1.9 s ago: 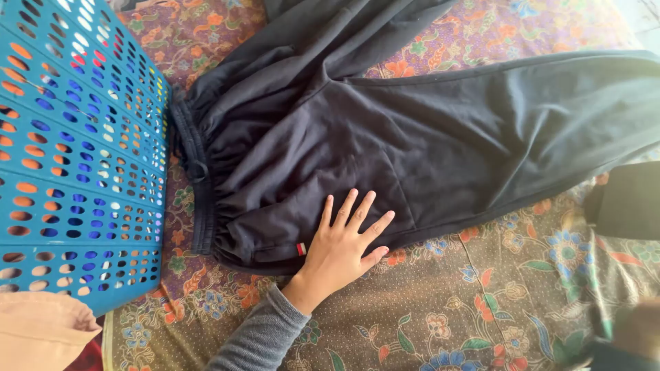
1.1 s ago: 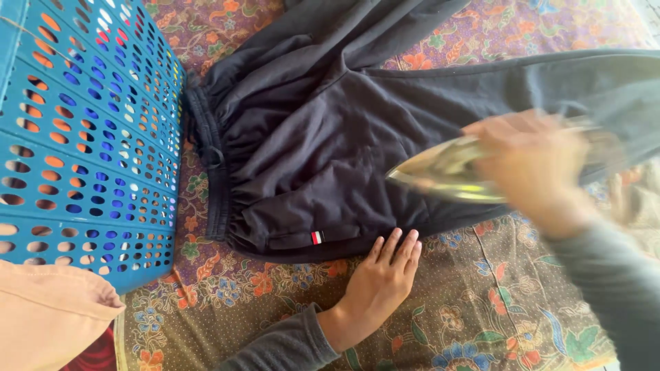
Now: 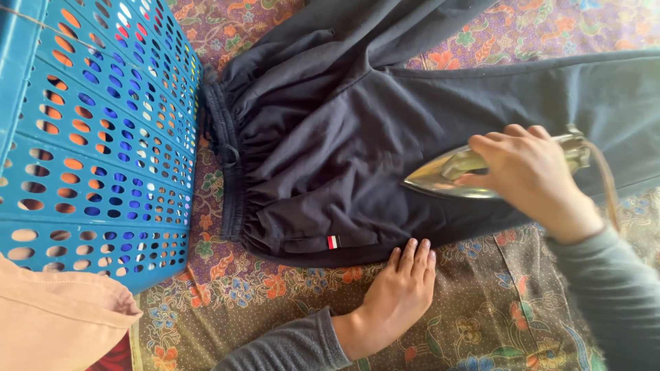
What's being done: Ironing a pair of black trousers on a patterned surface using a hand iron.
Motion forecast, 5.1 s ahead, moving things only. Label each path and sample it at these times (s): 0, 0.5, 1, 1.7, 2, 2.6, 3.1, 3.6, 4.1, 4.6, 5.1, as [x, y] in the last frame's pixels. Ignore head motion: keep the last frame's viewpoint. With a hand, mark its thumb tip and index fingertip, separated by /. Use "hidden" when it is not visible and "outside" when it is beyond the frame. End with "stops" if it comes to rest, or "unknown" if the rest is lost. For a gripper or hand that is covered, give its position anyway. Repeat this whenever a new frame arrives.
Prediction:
silver clothes iron: [495, 168] [423, 160] [412, 137] [413, 119] [392, 103] [356, 120] [363, 133] [306, 145] [405, 160] [320, 172] [405, 187]
left hand: [419, 280]/[431, 249] [382, 242]/[383, 226] [249, 154]/[215, 130] [223, 145]/[205, 141] [238, 162]/[191, 123] [224, 147]/[200, 117] [220, 145]/[179, 111] [221, 150]/[179, 118] [226, 211]/[188, 172] [227, 216]/[197, 173] [237, 230]/[214, 174]
right hand: [455, 185]/[472, 151] [392, 174]/[410, 146] [376, 145]/[397, 119] [377, 128]/[393, 96] [360, 113]/[377, 79] [324, 139]/[336, 106] [329, 152]/[340, 119] [275, 160]/[286, 130] [369, 178]/[381, 141] [295, 193]/[307, 163] [364, 209]/[382, 173]

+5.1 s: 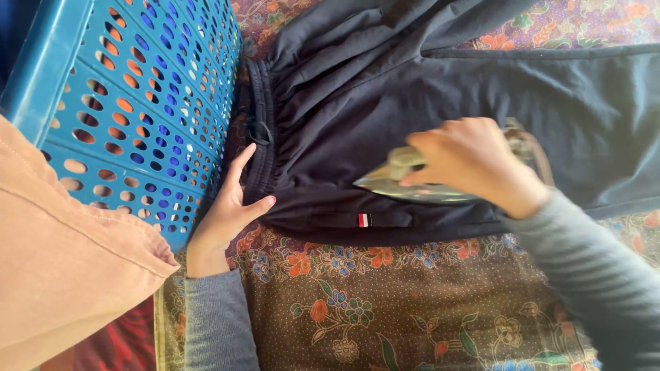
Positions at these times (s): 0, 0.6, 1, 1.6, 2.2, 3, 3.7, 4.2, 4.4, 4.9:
silver clothes iron: [441, 173] [412, 183] [419, 189] [443, 186] [348, 173] [354, 137] [368, 112] [450, 83] [452, 84] [436, 97]
left hand: [274, 201]/[255, 145] [259, 188]/[246, 150] [340, 251]/[341, 239] [365, 252]/[365, 234] [384, 272]/[397, 247] [391, 256]/[392, 236] [268, 127]/[251, 99] [274, 140]/[257, 106] [383, 195]/[379, 161] [422, 241]/[433, 221]
right hand: [403, 188]/[424, 154] [380, 200]/[398, 171] [386, 206]/[400, 177] [403, 201]/[423, 173] [318, 187]/[332, 154] [318, 148]/[333, 118] [331, 128]/[347, 91] [418, 99]/[440, 62] [418, 100]/[435, 57] [408, 110]/[421, 72]

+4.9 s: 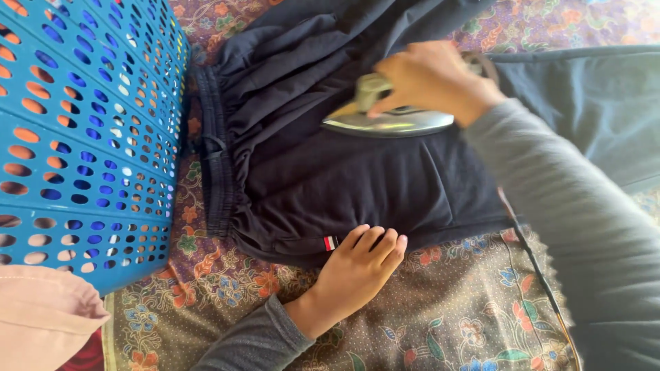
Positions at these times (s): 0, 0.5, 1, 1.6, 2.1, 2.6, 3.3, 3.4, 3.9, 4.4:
silver clothes iron: [402, 106] [406, 99] [458, 108] [448, 149] [423, 193] [487, 186] [510, 190] [511, 187] [362, 190] [409, 200]
left hand: [394, 258]/[404, 238] [443, 274]/[456, 253] [442, 282]/[453, 257] [442, 283]/[454, 256] [447, 291]/[460, 277] [457, 309]/[467, 298] [454, 310]/[457, 301] [451, 311]/[449, 295] [441, 312]/[437, 300] [209, 214]/[197, 191]
right hand: [375, 121]/[386, 81] [377, 107]/[396, 71] [426, 126]/[441, 86] [414, 172]/[422, 125] [399, 212]/[415, 177] [445, 205]/[460, 171] [470, 203]/[498, 175] [473, 200]/[504, 170] [337, 210]/[355, 179] [372, 224]/[388, 188]

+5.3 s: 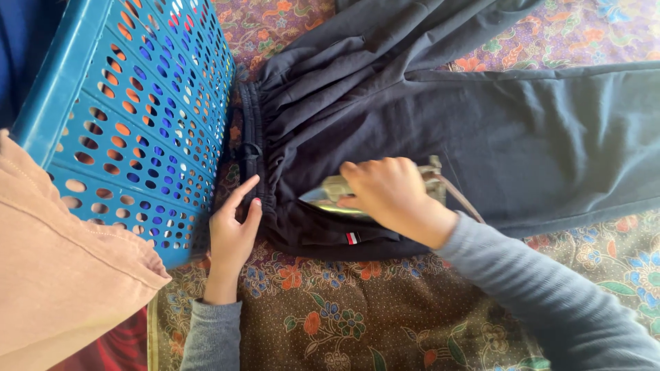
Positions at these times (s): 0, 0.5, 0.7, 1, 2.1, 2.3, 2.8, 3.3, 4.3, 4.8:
silver clothes iron: [373, 193] [356, 179] [372, 171] [333, 157] [379, 127] [423, 111] [352, 132] [500, 104] [527, 100] [463, 139]
left hand: [258, 201]/[254, 178] [251, 202]/[248, 174] [253, 202]/[249, 174] [254, 200]/[248, 174] [257, 202]/[247, 172] [258, 202]/[249, 171] [262, 202]/[249, 172] [268, 207]/[260, 177] [471, 267]/[486, 238] [467, 270]/[486, 248]
right hand: [339, 207]/[359, 180] [324, 195]/[340, 162] [336, 183]/[357, 154] [297, 171]/[310, 145] [346, 139]/[356, 107] [387, 121]/[404, 88] [325, 147]/[334, 118] [459, 108]/[480, 79] [488, 112]/[507, 77] [435, 152]/[447, 121]

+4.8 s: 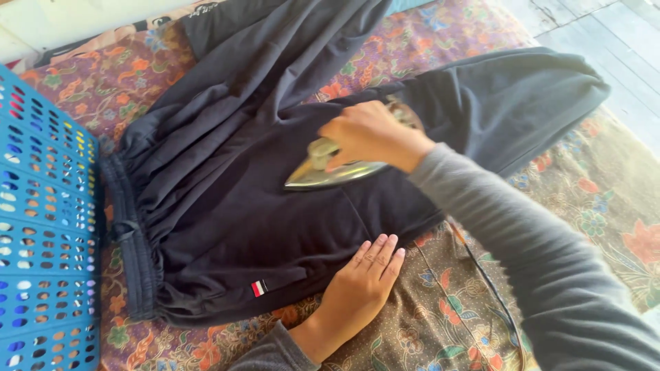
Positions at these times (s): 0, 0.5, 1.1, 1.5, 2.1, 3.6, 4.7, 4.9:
silver clothes iron: [354, 154] [405, 147] [441, 162] [392, 215] [445, 177] [389, 121] [436, 99] [423, 104]
left hand: [389, 274]/[398, 248] [393, 279]/[405, 253] [395, 288]/[412, 265] [413, 329]/[423, 310] [408, 341]/[421, 322] [376, 275]/[386, 245] [382, 273]/[393, 244] [392, 269]/[401, 243]
right hand: [333, 171]/[336, 141] [379, 169]/[383, 136] [418, 183]/[420, 149] [374, 238]/[369, 205] [425, 199]/[426, 172] [370, 142]/[372, 101] [404, 110]/[425, 76] [395, 115]/[411, 81]

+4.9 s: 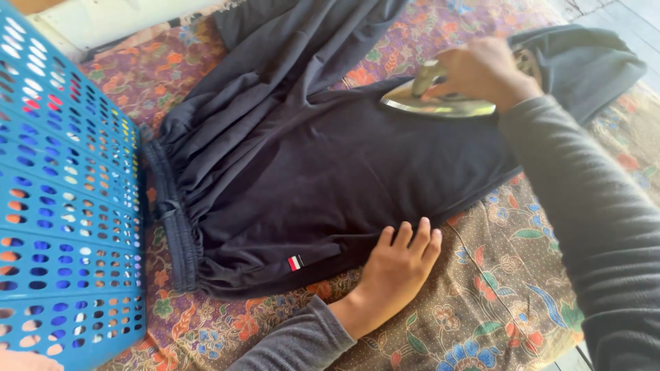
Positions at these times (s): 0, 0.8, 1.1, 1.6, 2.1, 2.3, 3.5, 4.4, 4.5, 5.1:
silver clothes iron: [456, 88] [453, 141] [406, 201] [354, 216] [272, 237] [320, 215] [310, 188] [277, 173] [261, 175] [372, 123]
left hand: [426, 255]/[435, 229] [288, 293]/[289, 256] [271, 297]/[275, 278] [188, 275]/[169, 255] [190, 261]/[133, 227] [187, 258]/[154, 231] [174, 236]/[167, 211] [180, 227]/[165, 197] [181, 227]/[164, 198] [190, 223]/[169, 193]
right hand: [426, 101]/[442, 65] [427, 164]/[433, 131] [384, 228]/[381, 198] [329, 245]/[334, 212] [248, 264]/[250, 227] [299, 244]/[308, 209] [280, 211]/[291, 175] [248, 194]/[256, 160] [234, 195]/[238, 162] [343, 134]/[357, 101]

